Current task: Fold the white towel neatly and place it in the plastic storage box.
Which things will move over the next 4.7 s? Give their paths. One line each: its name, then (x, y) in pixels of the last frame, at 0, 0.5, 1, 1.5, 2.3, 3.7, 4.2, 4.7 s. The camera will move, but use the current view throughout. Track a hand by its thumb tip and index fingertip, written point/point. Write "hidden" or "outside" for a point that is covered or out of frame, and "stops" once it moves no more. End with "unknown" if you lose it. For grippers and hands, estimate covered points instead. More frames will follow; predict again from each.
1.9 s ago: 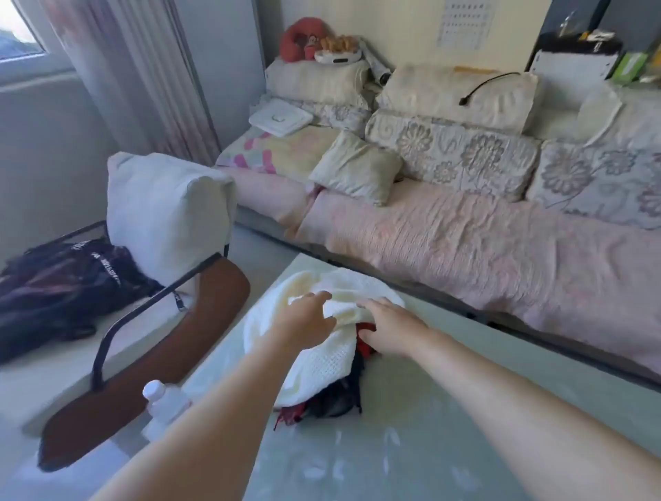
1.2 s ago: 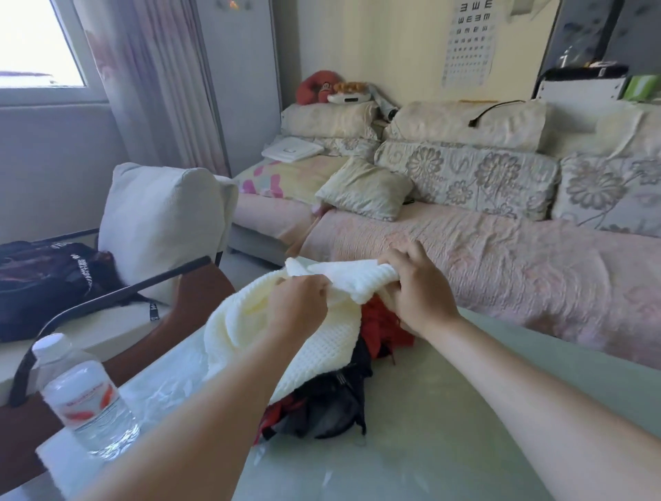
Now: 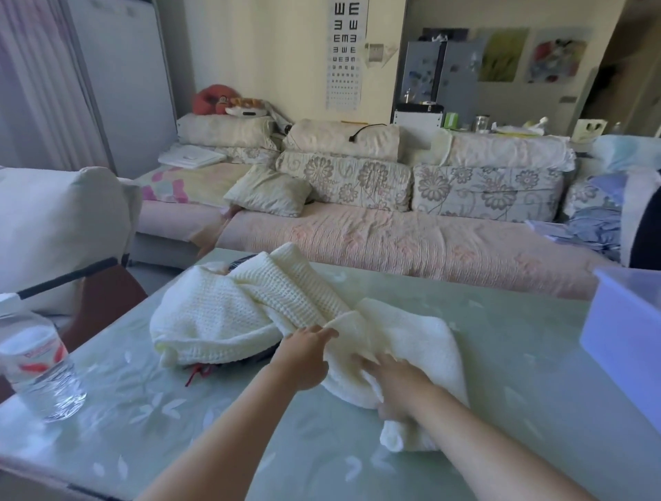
white knitted towel: (305, 310) (365, 338) (412, 376) (413, 384) (451, 413) (446, 404) (431, 434) (432, 409)
left hand: (322, 358)/(338, 327) (416, 343)/(423, 331) (389, 405)/(397, 356) (369, 373)/(375, 361) (367, 357)/(368, 364) (357, 451)/(365, 415) (388, 457)/(361, 476) (377, 401)/(351, 357)
right hand: (382, 408)/(353, 358) (542, 385)/(522, 361) (465, 416)/(433, 389) (430, 428)/(419, 356) (458, 409)/(420, 395) (376, 425)/(373, 422) (422, 478)/(450, 475) (413, 379)/(411, 352)

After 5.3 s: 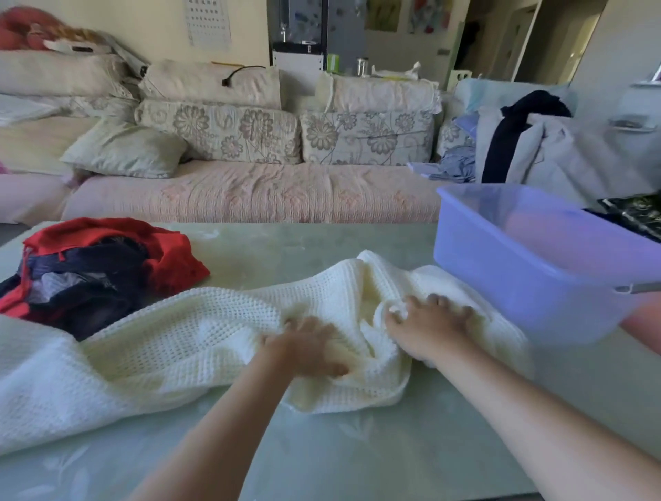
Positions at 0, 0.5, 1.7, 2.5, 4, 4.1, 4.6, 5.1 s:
white knitted towel: (289, 336) (290, 342) (269, 353) (251, 314) (269, 373) (278, 367) (277, 350) (250, 344)
left hand: (347, 369)/(331, 323) (347, 348)/(332, 309) (161, 318)/(179, 319) (116, 280)/(124, 239) (190, 328)/(193, 309) (204, 347)/(179, 316) (204, 307)/(197, 286) outside/(9, 362)
right hand: (390, 309)/(413, 299) (395, 363)/(361, 329) (242, 313)/(215, 319) (237, 271)/(238, 227) (289, 314)/(281, 308) (296, 322)/(305, 301) (291, 307)/(301, 290) outside/(20, 371)

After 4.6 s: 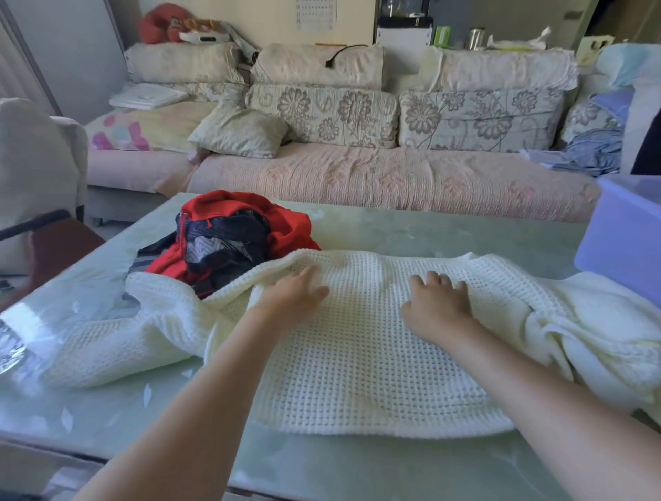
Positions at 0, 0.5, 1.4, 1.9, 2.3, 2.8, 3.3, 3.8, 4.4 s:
white knitted towel: (393, 341) (379, 333) (462, 353) (478, 347) (466, 355) (463, 347) (475, 342) (463, 334) (477, 345)
left hand: (326, 287)/(316, 264) (144, 341)/(172, 312) (411, 349)/(414, 318) (338, 370)/(357, 330) (313, 306)/(321, 317) (323, 271)/(328, 272) (320, 253)/(343, 247) (313, 236)/(314, 229) (358, 273)/(356, 249)
right hand: (410, 299)/(418, 281) (166, 374)/(184, 322) (437, 343)/(429, 344) (478, 355)/(413, 320) (397, 299)/(401, 314) (429, 259)/(427, 270) (445, 266)/(459, 286) (499, 259)/(489, 252) (468, 276)/(451, 247)

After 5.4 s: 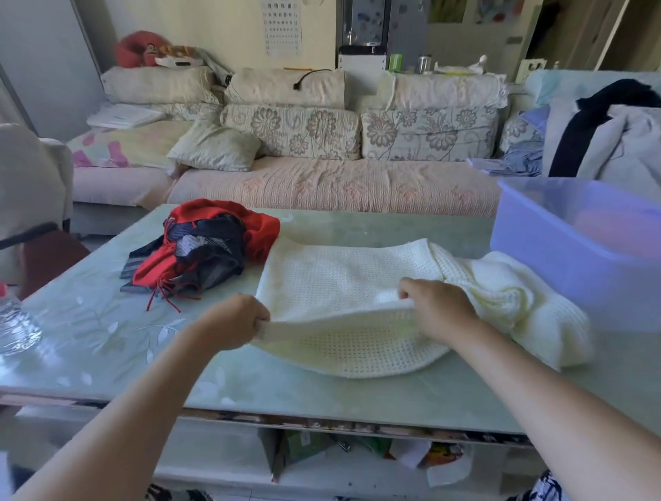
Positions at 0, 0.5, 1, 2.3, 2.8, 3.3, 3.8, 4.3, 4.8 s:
white knitted towel: (408, 300) (402, 312) (382, 307) (385, 326) (384, 315) (386, 304) (390, 306) (374, 298) (325, 289)
left hand: (244, 324)/(262, 332) (319, 344)/(317, 315) (280, 313)/(255, 290) (410, 331)/(410, 340) (368, 256)/(376, 246) (356, 227)/(353, 227) (310, 228)/(312, 232) (280, 245)/(282, 237) (208, 272)/(210, 232)
right hand: (428, 308)/(405, 299) (401, 329)/(400, 324) (349, 332)/(349, 296) (434, 316)/(433, 329) (416, 270)/(404, 246) (451, 248)/(446, 235) (380, 255)/(393, 255) (361, 236)/(355, 227) (211, 268)/(215, 220)

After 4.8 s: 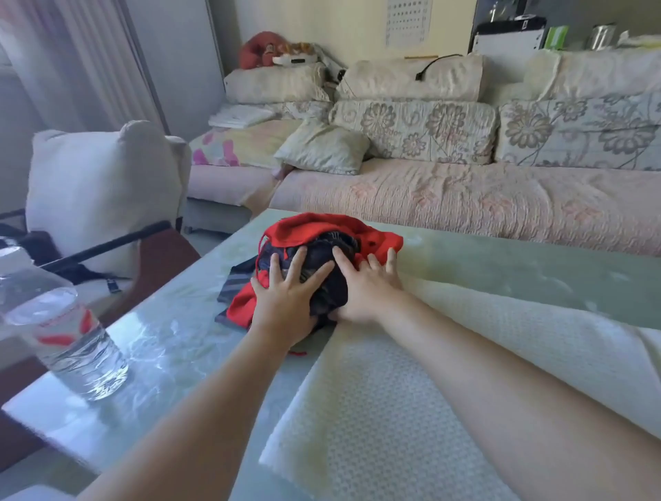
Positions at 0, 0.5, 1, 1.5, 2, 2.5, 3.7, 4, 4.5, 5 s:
white knitted towel: (506, 382) (506, 382) (460, 396) (449, 387) (525, 413) (509, 408) (473, 379) (475, 365) stops
bundle of red and navy clothes: (310, 269) (284, 248) stops
left hand: (320, 315)/(330, 261) (278, 283)/(286, 238) (348, 316)/(335, 305) (273, 299)/(288, 292) (401, 305)/(410, 291) outside outside outside outside outside
right hand: (326, 312)/(336, 243) (287, 277)/(295, 228) (383, 282)/(388, 274) (330, 261)/(336, 247) (439, 324)/(429, 307) outside outside outside outside outside

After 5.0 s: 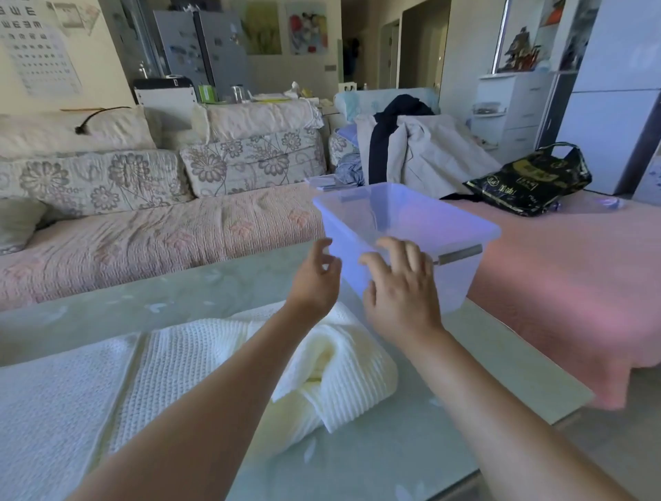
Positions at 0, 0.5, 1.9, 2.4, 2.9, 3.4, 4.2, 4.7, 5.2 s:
white knitted towel: (155, 398) (150, 409) (186, 437) (175, 418) (162, 409) (153, 417) (220, 384) (223, 383) (284, 387)
left hand: (339, 258)/(334, 243) (270, 392)/(267, 349) (246, 358)/(250, 354) (254, 331)/(253, 302) (233, 399)/(240, 375) outside/(238, 456) outside outside (116, 371)/(125, 367)
right hand: (378, 286)/(368, 262) (359, 337)/(361, 330) (292, 318)/(294, 308) (307, 319)/(310, 272) (243, 481)/(258, 414) (310, 434)/(323, 438) outside outside (159, 339)/(156, 342)

